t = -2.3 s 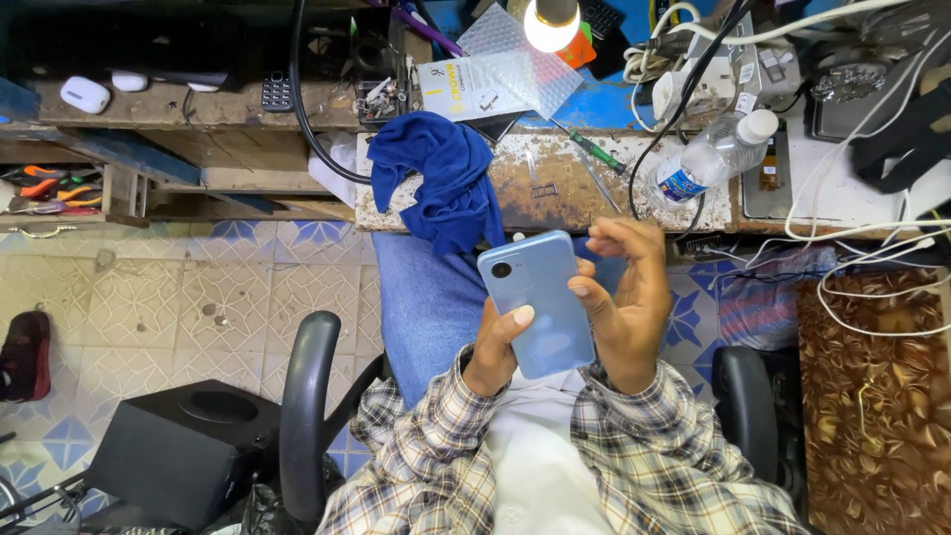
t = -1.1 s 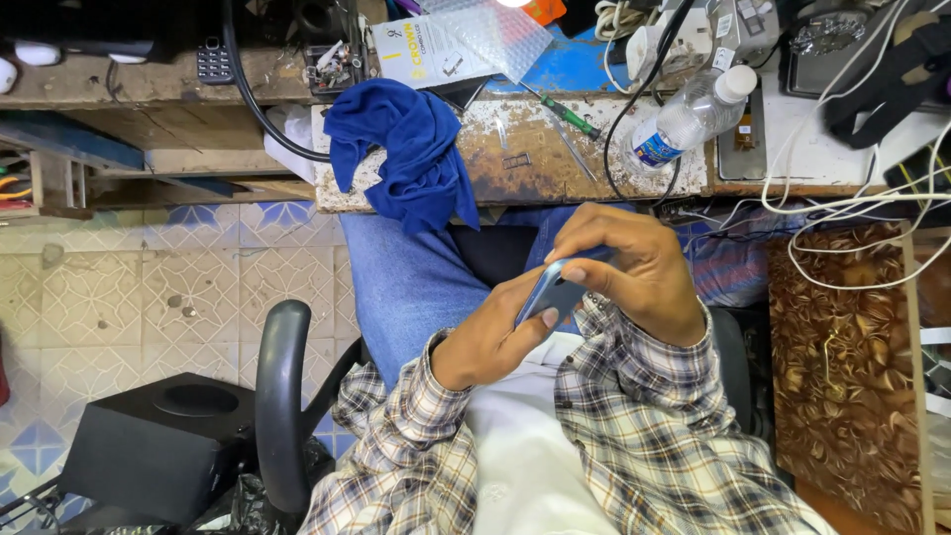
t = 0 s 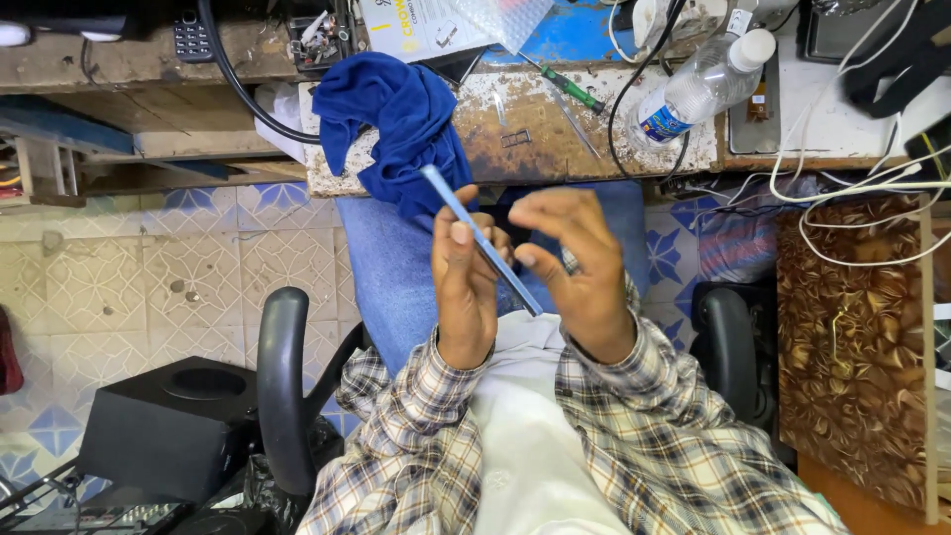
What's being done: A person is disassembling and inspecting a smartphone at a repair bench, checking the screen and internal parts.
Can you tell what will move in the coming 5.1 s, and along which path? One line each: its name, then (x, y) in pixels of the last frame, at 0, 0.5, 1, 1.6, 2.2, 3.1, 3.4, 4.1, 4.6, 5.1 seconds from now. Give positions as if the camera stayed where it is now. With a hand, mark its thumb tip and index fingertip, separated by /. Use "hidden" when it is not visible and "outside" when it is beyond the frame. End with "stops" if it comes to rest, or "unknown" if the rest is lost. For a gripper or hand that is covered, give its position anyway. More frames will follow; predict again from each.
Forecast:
light blue smartphone: (481, 241) (455, 265) (430, 251) (422, 244) (429, 240) (445, 207) (474, 212) (472, 216) (441, 245) (442, 262)
left hand: (462, 227)/(472, 196) (429, 262)/(424, 232) (383, 250)/(406, 222) (376, 243)/(415, 222) (375, 232)/(429, 219) (428, 215)/(416, 184) (467, 229)/(449, 196) (470, 229)/(446, 184) (418, 277)/(410, 170) (398, 248)/(412, 205)
right hand: (518, 251)/(515, 207) (491, 281)/(493, 265) (499, 274)/(496, 253) (497, 270)/(502, 252) (489, 268)/(494, 253) (488, 264)/(493, 266) (491, 273)/(496, 283) (500, 271)/(502, 303) (511, 278)/(516, 331) (488, 295)/(500, 273)

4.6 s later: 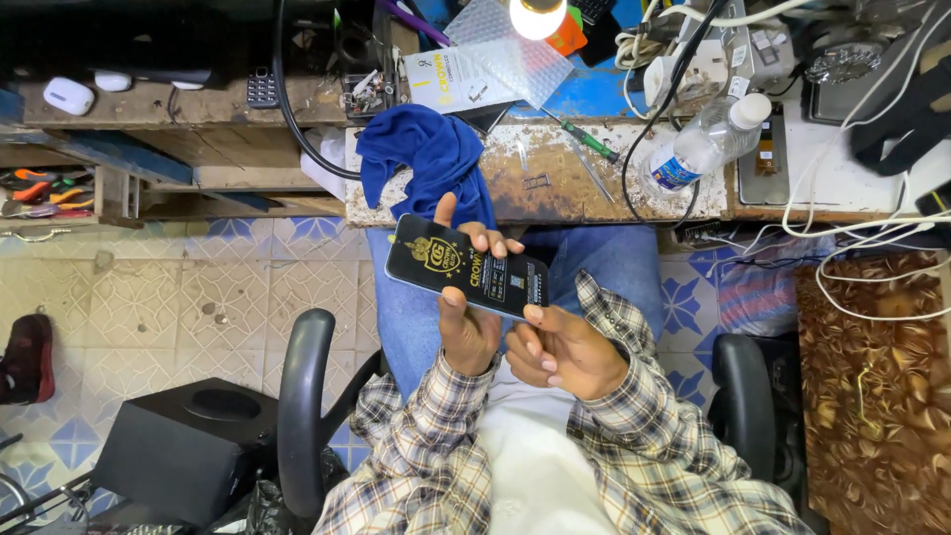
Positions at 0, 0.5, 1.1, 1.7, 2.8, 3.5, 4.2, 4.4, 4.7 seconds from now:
light blue smartphone: (467, 269) (467, 285) (469, 272) (483, 285) (480, 290) (465, 278) (461, 271) (449, 269) (462, 267)
left hand: (446, 293)/(443, 202) (427, 271)/(441, 234) (445, 281)/(443, 227) (469, 308)/(456, 257) (439, 309)/(473, 261) (388, 271)/(443, 246) (392, 276)/(459, 208) (383, 278)/(440, 203) (398, 267)/(447, 207)
right hand: (529, 305)/(533, 355) (507, 318)/(520, 297) (516, 302)/(522, 286) (502, 307)/(504, 299) (479, 306)/(484, 297) (508, 316)/(517, 305) (508, 326)/(512, 310) (512, 344)/(541, 302) (547, 314)/(532, 288)

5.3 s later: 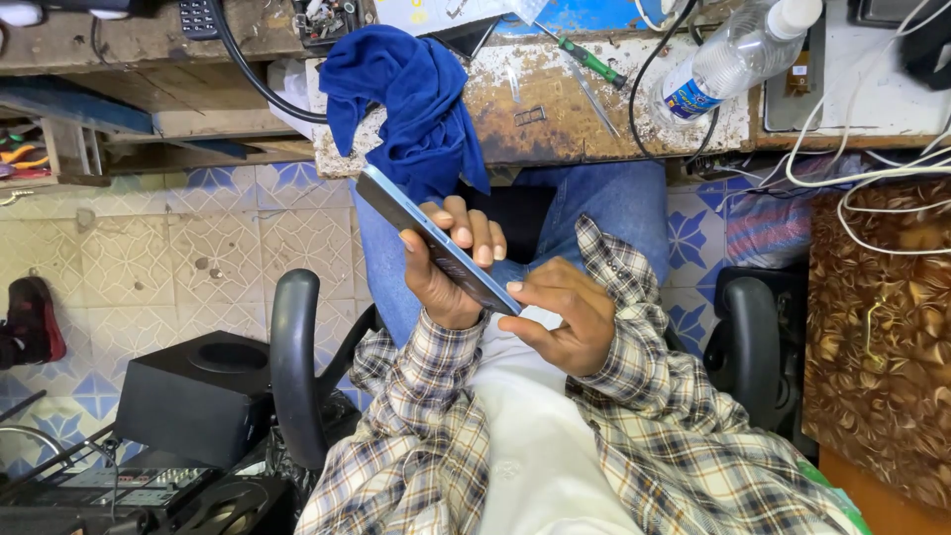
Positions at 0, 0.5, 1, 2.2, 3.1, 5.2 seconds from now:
light blue smartphone: (440, 242) (439, 248) (424, 240) (431, 228) (554, 266) (421, 312)
left hand: (401, 234)/(446, 223) (402, 236)/(444, 229) (321, 251)/(420, 147) (321, 231)/(455, 161) (543, 273)/(569, 265) (388, 355)/(481, 238)
right hand: (497, 320)/(507, 286) (492, 321)/(503, 295) (515, 289)/(517, 261) (525, 274)/(512, 262) (598, 189)/(596, 227) unknown

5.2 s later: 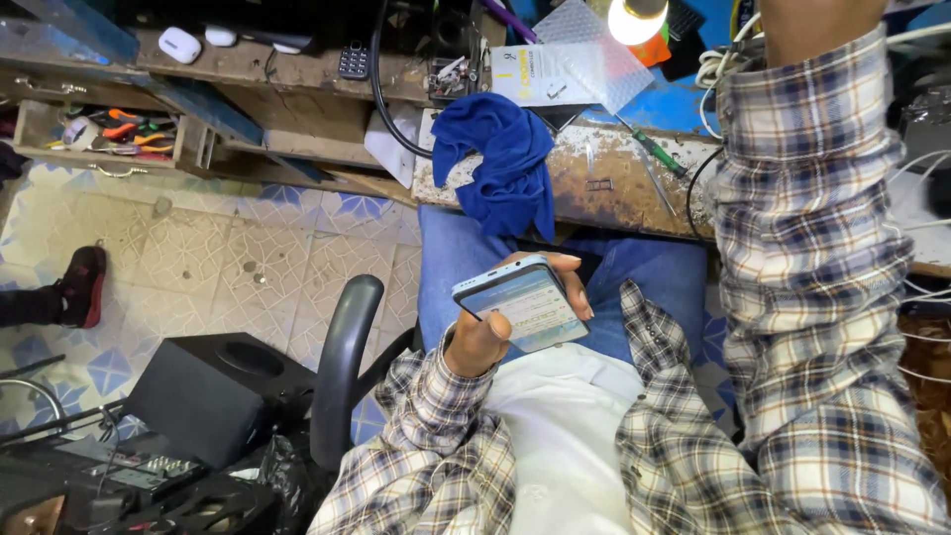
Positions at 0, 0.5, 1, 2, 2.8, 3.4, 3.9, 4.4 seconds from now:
light blue smartphone: (523, 306) (522, 321) (525, 321) (474, 279) (459, 298) (471, 307) (496, 315) (515, 317)
left hand: (496, 331)/(579, 259) (514, 364)/(584, 280) (500, 333)/(584, 267) (394, 238)/(465, 180) (400, 266)/(466, 197) (422, 278)/(470, 206) (462, 268)/(505, 226) (466, 248)/(526, 229)

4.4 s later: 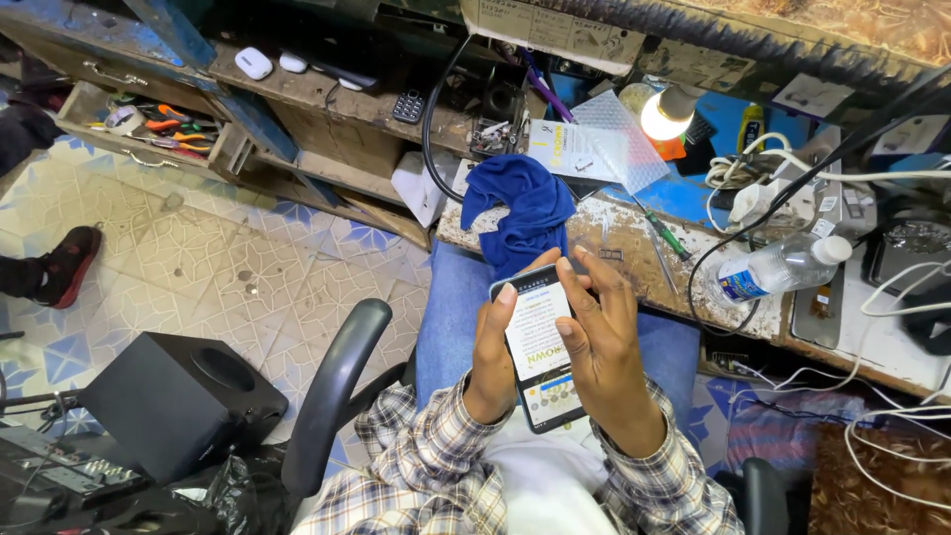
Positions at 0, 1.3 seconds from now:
light blue smartphone: (545, 348) (507, 308)
left hand: (513, 276)/(569, 268) (449, 256)/(514, 235)
right hand: (562, 320)/(561, 259) (551, 362)/(547, 304)

